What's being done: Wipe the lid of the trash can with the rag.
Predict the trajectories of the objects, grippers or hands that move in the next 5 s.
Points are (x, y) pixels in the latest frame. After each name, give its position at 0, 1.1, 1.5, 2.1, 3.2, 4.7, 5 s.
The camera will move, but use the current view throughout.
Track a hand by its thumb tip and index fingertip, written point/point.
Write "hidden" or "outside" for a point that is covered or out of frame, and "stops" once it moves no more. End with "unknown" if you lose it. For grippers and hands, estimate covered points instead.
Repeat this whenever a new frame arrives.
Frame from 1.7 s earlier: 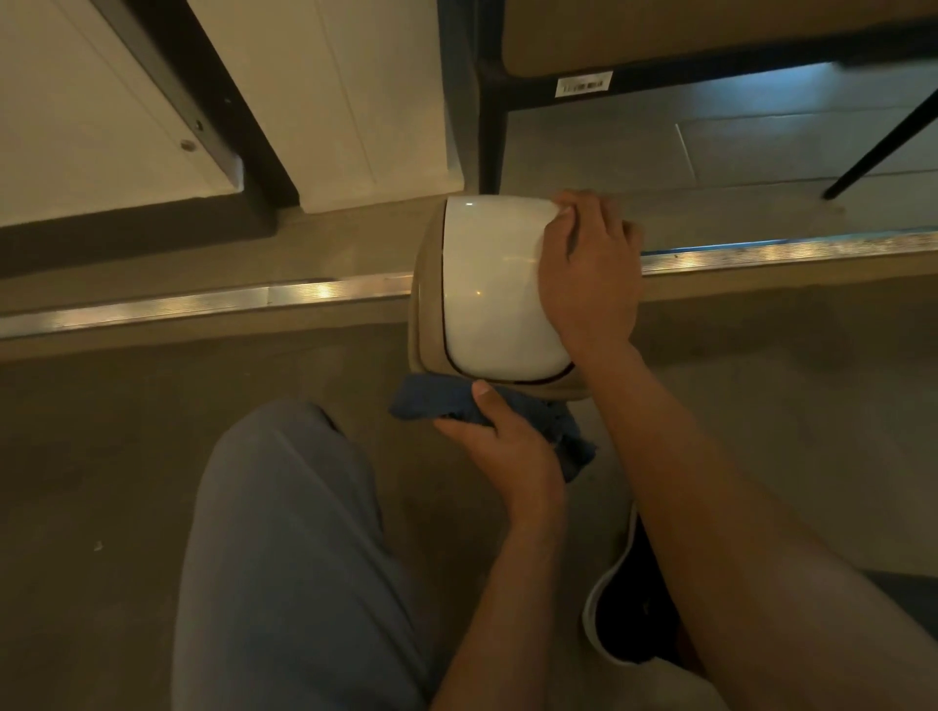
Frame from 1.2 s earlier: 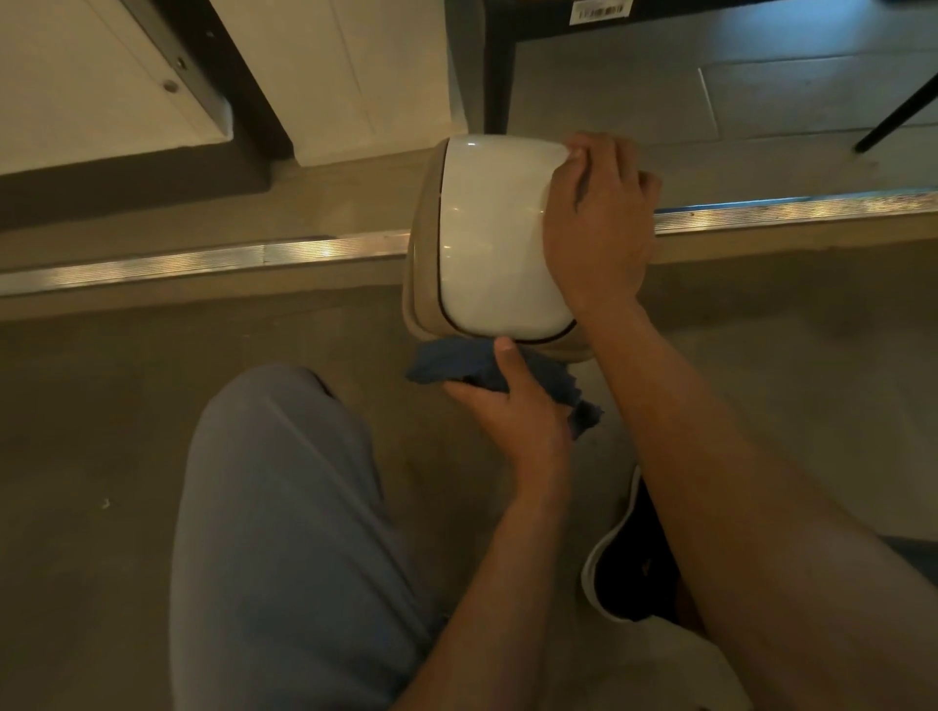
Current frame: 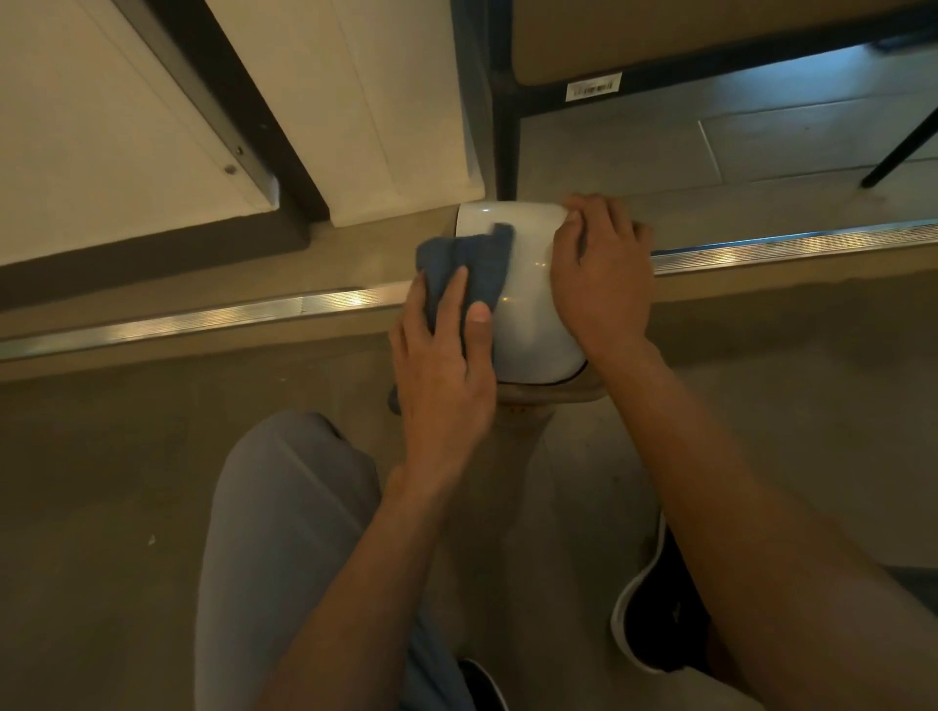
blue rag: (462, 279) (499, 211) (498, 204) (504, 200) (473, 258) (480, 267) (476, 251)
left hand: (475, 308)/(455, 268) (497, 173)/(492, 207) (488, 179)/(491, 218) (492, 175)/(489, 214) (460, 191)/(476, 206) (509, 175)/(507, 209) (527, 179)/(497, 211)

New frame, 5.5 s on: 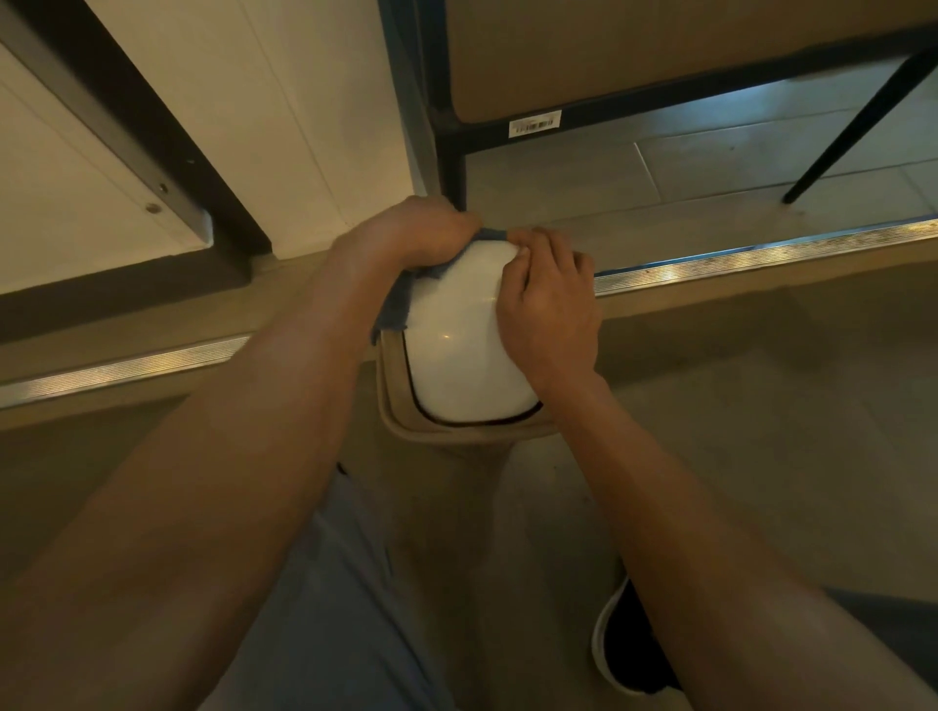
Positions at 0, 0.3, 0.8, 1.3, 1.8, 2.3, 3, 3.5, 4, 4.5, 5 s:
blue rag: (419, 276) (432, 272) (438, 269) (436, 263) (510, 229) (436, 254) (439, 254) (456, 284) (459, 309) (488, 302) (479, 305)
left hand: (475, 218)/(458, 257) (491, 218)/(470, 257) (499, 221)/(484, 255) (507, 217)/(492, 254) (496, 228)/(482, 249) (476, 214)/(463, 250) (451, 280)/(445, 247) (433, 282)/(435, 240) (454, 259)/(460, 233) (418, 233)/(416, 208) (391, 248)/(403, 230)
right hand: (528, 253)/(516, 239) (527, 254)/(516, 240) (526, 254)/(516, 237) (527, 253)/(516, 237) (520, 253)/(510, 238) (519, 252)/(507, 240) (519, 250)/(507, 238) (539, 230)/(507, 245) (493, 268)/(497, 258) (574, 249)/(571, 255) (505, 217)/(525, 209)

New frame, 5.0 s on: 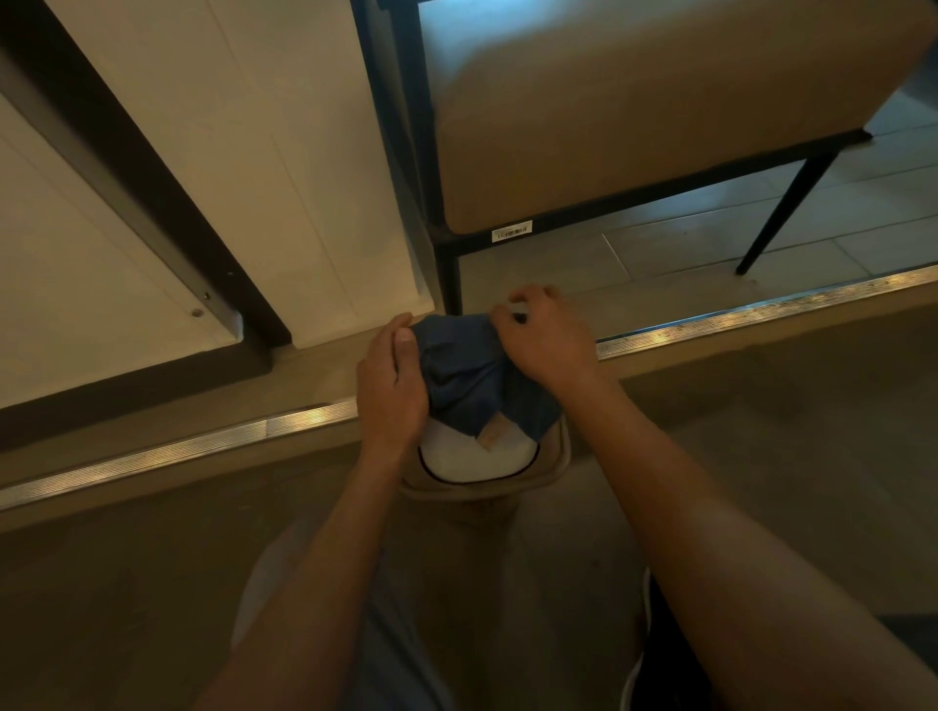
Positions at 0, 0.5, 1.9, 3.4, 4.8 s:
blue rag: (476, 375) (453, 387) (498, 388) (489, 366) (503, 402)
small beige trash can with white swing lid: (478, 413) (471, 410) (460, 404) stops
left hand: (401, 333)/(410, 318) (401, 359)/(392, 337) (407, 342)/(415, 330) (411, 345)/(414, 329) (419, 346)/(415, 329)
right hand: (493, 303)/(509, 295) (445, 327)/(473, 317) (526, 345)/(521, 333) (485, 303)/(493, 325) (529, 363)/(541, 351)

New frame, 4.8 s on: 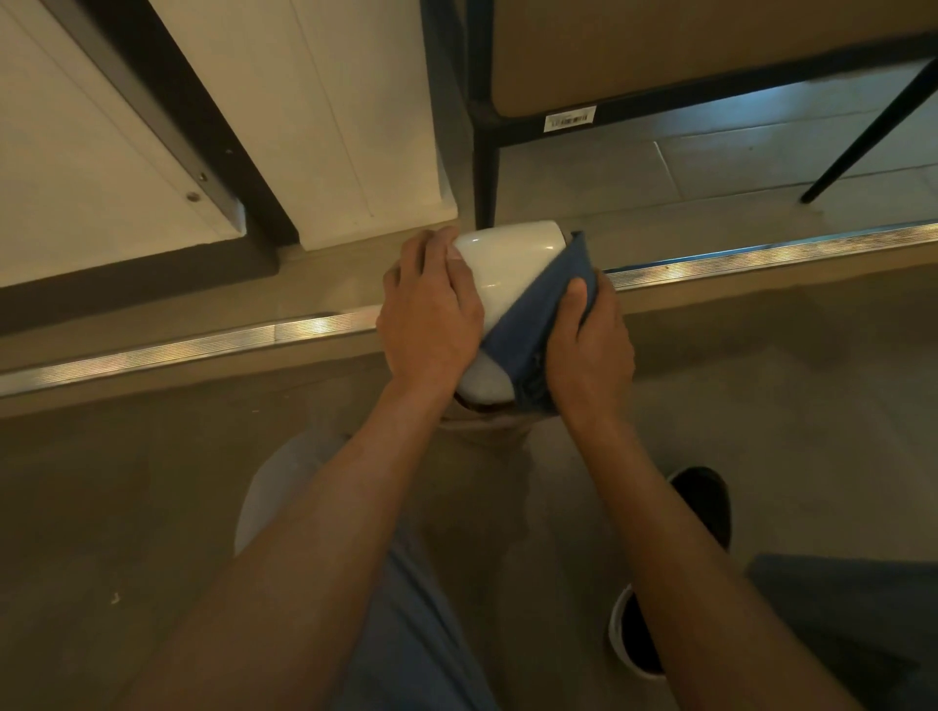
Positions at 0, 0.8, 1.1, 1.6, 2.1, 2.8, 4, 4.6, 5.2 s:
blue rag: (539, 325) (540, 315) (526, 275) (525, 294) (525, 283) (549, 325) (591, 368) (519, 423) (569, 405)
left hand: (453, 254)/(446, 235) (454, 256)/(448, 236) (452, 255)/(448, 236) (455, 252)/(455, 233) (457, 237)/(461, 228) (456, 235)/(457, 231) (452, 235)/(454, 227) (453, 236)/(455, 227) (459, 239)/(457, 230)
right hand: (577, 283)/(587, 271) (572, 269)/(584, 249) (520, 204)/(521, 234) (554, 248)/(558, 221) (540, 215)/(533, 234) (593, 273)/(583, 273) (607, 327)/(587, 333) (558, 396)/(561, 401) (616, 364)/(600, 373)

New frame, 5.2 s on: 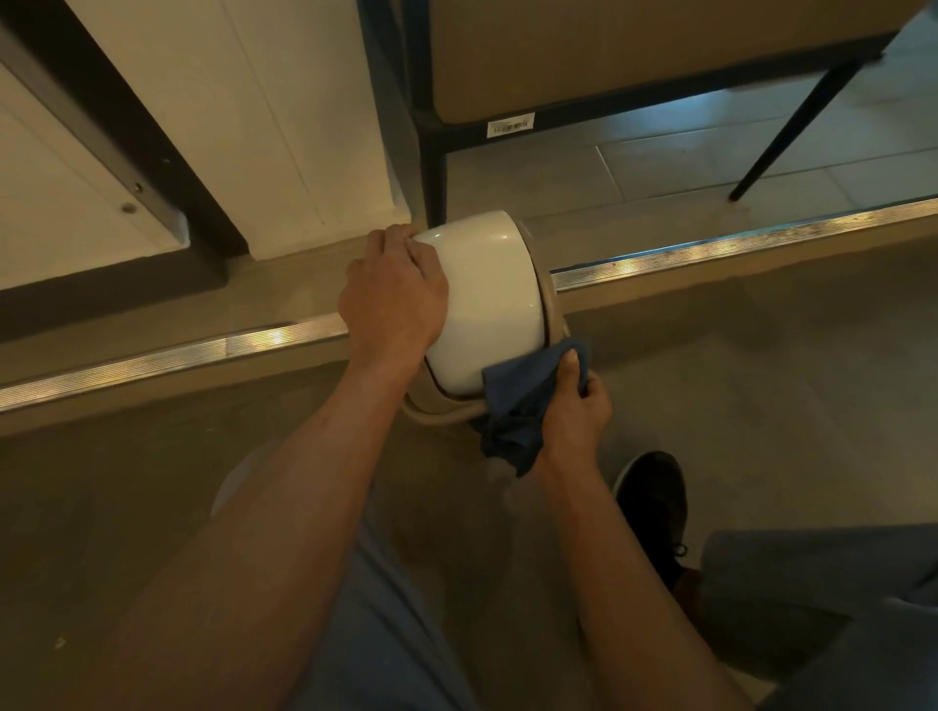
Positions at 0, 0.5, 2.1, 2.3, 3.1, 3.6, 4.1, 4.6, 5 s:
blue rag: (528, 399) (579, 351) hidden (569, 317) (561, 398) (571, 404) (599, 328) (527, 298) (427, 289)
left hand: (410, 242)/(408, 233) (411, 240)/(409, 233) (418, 242)/(421, 230) (420, 238)/(421, 230) (418, 239)/(419, 230) (417, 241)/(416, 227) (436, 239)/(432, 222) (522, 248)/(513, 241) (369, 216)/(386, 207)
right hand: (569, 356)/(555, 367) (544, 275)/(539, 297) unknown

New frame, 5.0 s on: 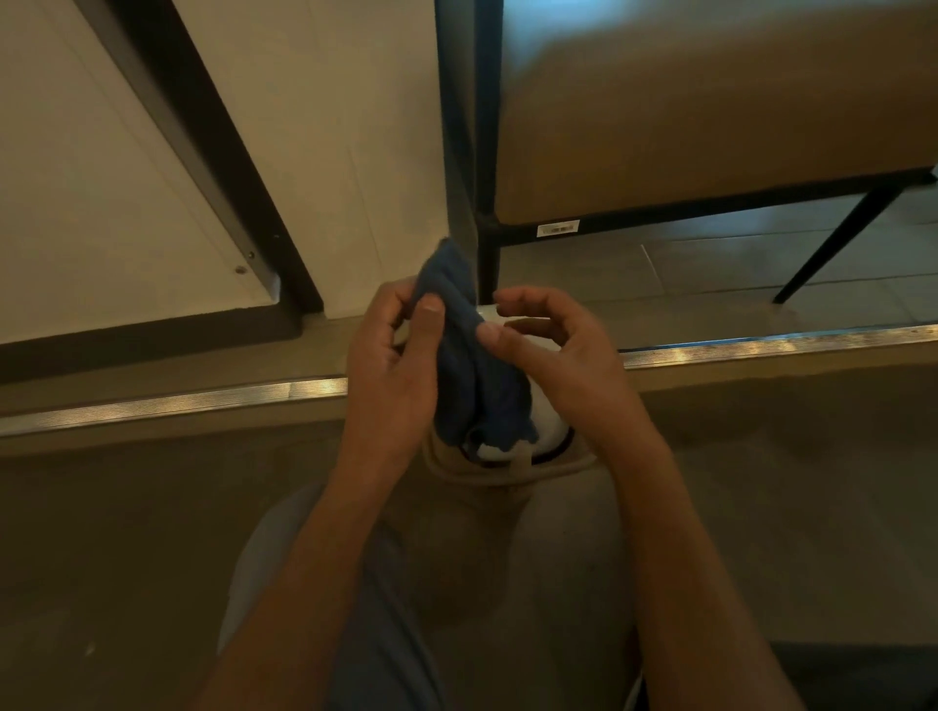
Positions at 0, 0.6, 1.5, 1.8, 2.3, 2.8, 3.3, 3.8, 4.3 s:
blue rag: (469, 359) (429, 367) (416, 369) (420, 386) (425, 373) (439, 399) (458, 317) (478, 316) (466, 321)
left hand: (431, 298)/(445, 292) (420, 355)/(423, 343) (422, 339)/(436, 352) (416, 368)/(425, 363) (425, 386)/(427, 368) (481, 428)/(473, 406) (441, 319)/(456, 310) (464, 300)/(484, 302) (446, 313)/(464, 313)
right hand: (489, 330)/(501, 293) (484, 326)/(480, 310) (484, 310)/(487, 317) (485, 306)/(488, 316) (487, 309)/(492, 318) (489, 307)/(492, 315) (491, 309)/(495, 321) stops

